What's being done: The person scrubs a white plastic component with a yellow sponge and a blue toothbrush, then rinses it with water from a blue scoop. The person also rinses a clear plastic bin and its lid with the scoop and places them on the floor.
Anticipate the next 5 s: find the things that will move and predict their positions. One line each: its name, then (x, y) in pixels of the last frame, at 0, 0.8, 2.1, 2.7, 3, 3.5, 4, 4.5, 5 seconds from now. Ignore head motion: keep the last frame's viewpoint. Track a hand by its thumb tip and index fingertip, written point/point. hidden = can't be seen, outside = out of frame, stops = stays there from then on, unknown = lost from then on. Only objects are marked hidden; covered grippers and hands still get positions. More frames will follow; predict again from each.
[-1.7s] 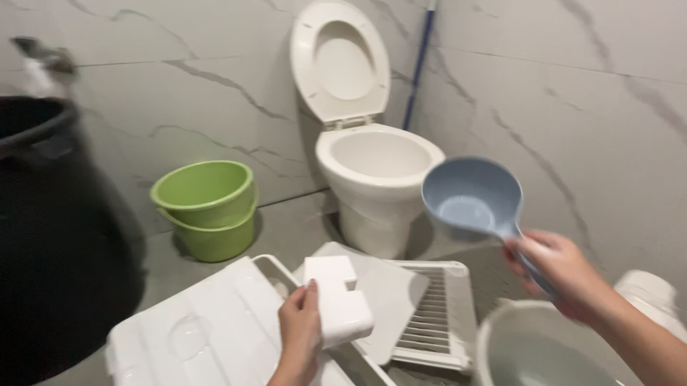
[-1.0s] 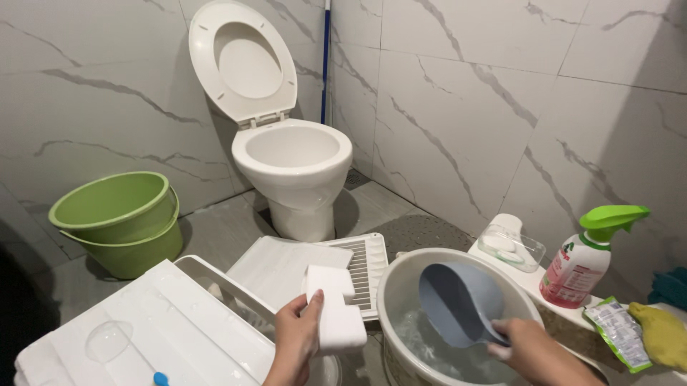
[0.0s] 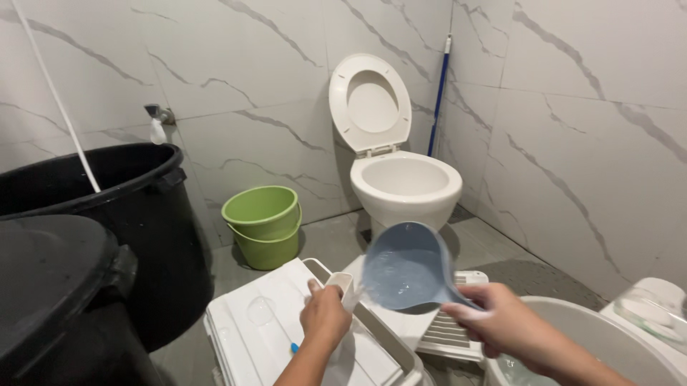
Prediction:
blue water scoop: (408, 268) (361, 249) (330, 226) (337, 233) (339, 246) (344, 247) (327, 229) (348, 244) (349, 229)
white plastic utensil holder: (340, 292) (314, 295) (299, 275) (281, 280) stops
blue toothbrush: (294, 348) (294, 348) (294, 348) (294, 348) (294, 348) (294, 348) (294, 348) (309, 371) (341, 321)
left hand: (342, 306)/(339, 298) (334, 310)/(307, 277) (300, 270)/(292, 256) (314, 241)/(306, 245) (313, 261)/(299, 229) (320, 260)/(301, 225) (315, 249)/(298, 244) (295, 345)/(280, 333) (342, 272)/(348, 273)
right hand: (442, 304)/(448, 316) (379, 275)/(386, 278) (342, 263)/(348, 254) (352, 282)/(344, 288) (348, 287)/(340, 296) (357, 290)/(354, 292) (362, 256)/(349, 281) (358, 268)/(367, 282) (368, 267)/(377, 262)

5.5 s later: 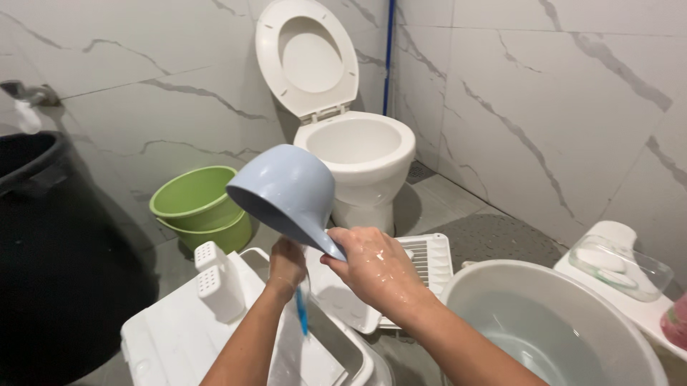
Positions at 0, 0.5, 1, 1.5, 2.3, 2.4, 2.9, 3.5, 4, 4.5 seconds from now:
blue water scoop: (284, 193) (405, 172) (503, 175) (630, 201) (596, 197) (575, 217) (564, 322) (524, 340) (441, 275) (262, 258)
white plastic utensil holder: (219, 282) (219, 282) (219, 282) (219, 282) (219, 282) (219, 282) (219, 282) (219, 282) (218, 267) (246, 284)
blue toothbrush: (302, 309) (367, 277) (572, 239) (666, 275) (641, 264) stops
left hand: (297, 238)/(299, 241) (371, 236)/(367, 232) (504, 241)/(491, 235) (593, 264)/(585, 255) (538, 268)/(532, 255) (524, 273)/(521, 261) (472, 302)/(469, 286) (403, 312)/(401, 290) (236, 288)/(204, 256) (232, 278)/(227, 275)
right hand: (324, 261)/(329, 243) (403, 248)/(422, 237) (532, 245)/(536, 230) (615, 259)/(629, 250) (601, 262)/(609, 262) (601, 281)/(613, 281) (626, 384)/(616, 357) (574, 384)/outside (502, 316)/(513, 341) (294, 286)/(311, 305)

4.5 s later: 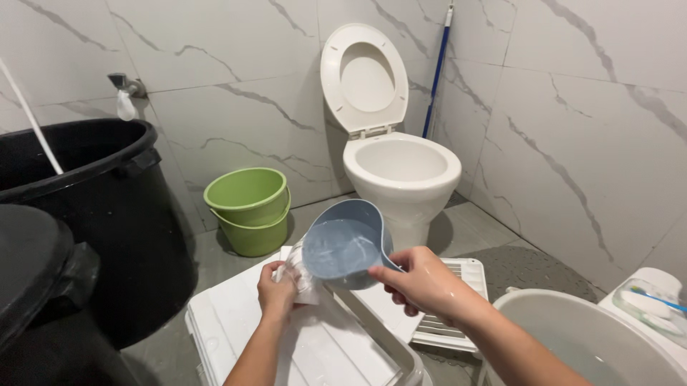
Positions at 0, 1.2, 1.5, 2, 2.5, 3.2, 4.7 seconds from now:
blue water scoop: (346, 244) (363, 253) (384, 232) (387, 219) (379, 213) (316, 233) (147, 237)
white plastic utensil holder: (296, 276) (278, 257) (285, 229) (302, 242) (322, 265) (253, 217) outside
left hand: (294, 265)/(288, 263) (284, 258)/(267, 248) (288, 247)/(276, 228) (284, 247)/(290, 244) (309, 265)/(317, 267) (271, 242)/(259, 223) outside
right hand: (374, 271)/(385, 291) (381, 259)/(387, 277) (403, 245)/(407, 260) (410, 238)/(415, 251) (392, 239)/(399, 245) (335, 246)/(343, 264) (172, 253)/(180, 271)

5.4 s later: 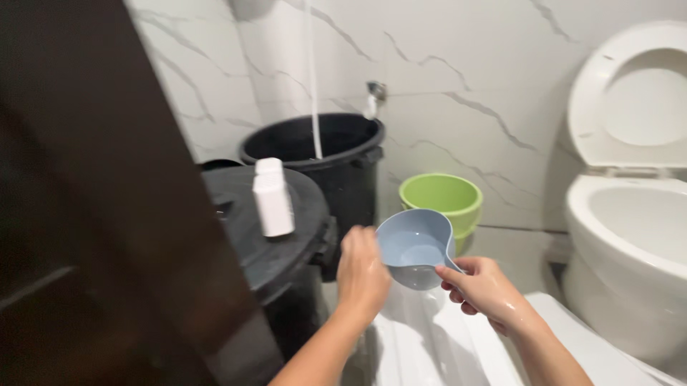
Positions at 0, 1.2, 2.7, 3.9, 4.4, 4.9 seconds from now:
blue water scoop: (414, 247) (552, 363) outside outside outside outside
white plastic bin with clear hinged lid: (435, 338) (435, 338) outside outside outside outside
left hand: (371, 264)/(372, 240) (484, 365)/(468, 330) outside (388, 384)/outside outside/(387, 384) outside/(452, 371)
right hand: (437, 269)/(438, 281) outside/(565, 364) outside outside outside outside

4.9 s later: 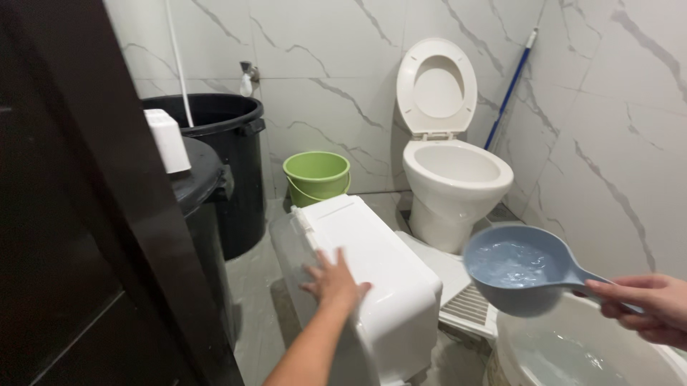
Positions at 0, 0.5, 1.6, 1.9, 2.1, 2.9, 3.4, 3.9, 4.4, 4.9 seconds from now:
blue water scoop: (522, 270) (386, 232) (387, 202) (465, 217) (529, 263) (557, 347) stops
white plastic bin with clear hinged lid: (360, 284) (360, 284) (360, 284) (357, 287) (357, 287) (375, 293) (358, 274) (358, 288) (355, 297) (340, 300)
left hand: (371, 287)/(338, 255) (369, 277)/(345, 255) (346, 277)/(322, 263) (342, 275)/(318, 271) (345, 286)/(337, 296) (337, 242)/(331, 250) (297, 206)/(267, 216) (313, 330)/(301, 276) (367, 383)/(350, 374) (347, 359)/(330, 355)
right hand: (591, 284)/(596, 302) (424, 256)/(432, 271) (411, 256)/(418, 247) (497, 247)/(509, 258) (586, 273)/(601, 293) (423, 370)/(430, 348) (363, 274)/(385, 278) (373, 220)/(386, 230) (368, 227)/(371, 227) (389, 269)/(384, 257)

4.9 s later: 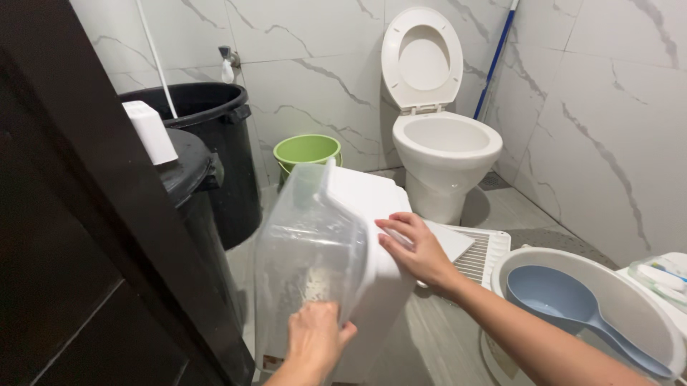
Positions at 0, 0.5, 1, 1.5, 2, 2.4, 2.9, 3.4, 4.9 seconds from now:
blue water scoop: (554, 298) (554, 298) (594, 305) (621, 315) (672, 228) (673, 184) (590, 216) (573, 262) (538, 183)
white plastic bin with clear hinged lid: (338, 268) (338, 270) (360, 258) (354, 246) (367, 236) stops
left hand: (349, 325)/(333, 323) (332, 291)/(322, 319) (384, 299)/(376, 278) (361, 289)/(363, 281) (420, 262)/(412, 220) (425, 254)/(414, 227) (423, 271)/(412, 273) (407, 297)/(404, 293) (428, 234)/(417, 207)
right hand: (385, 236)/(380, 224) (529, 278)/(549, 256) (614, 332)/(629, 333) (619, 335)/(621, 335) (616, 248)/(637, 250) (516, 202)/(553, 200) (569, 231)/(591, 238) (617, 281)/(643, 294) (550, 224)/(569, 210)

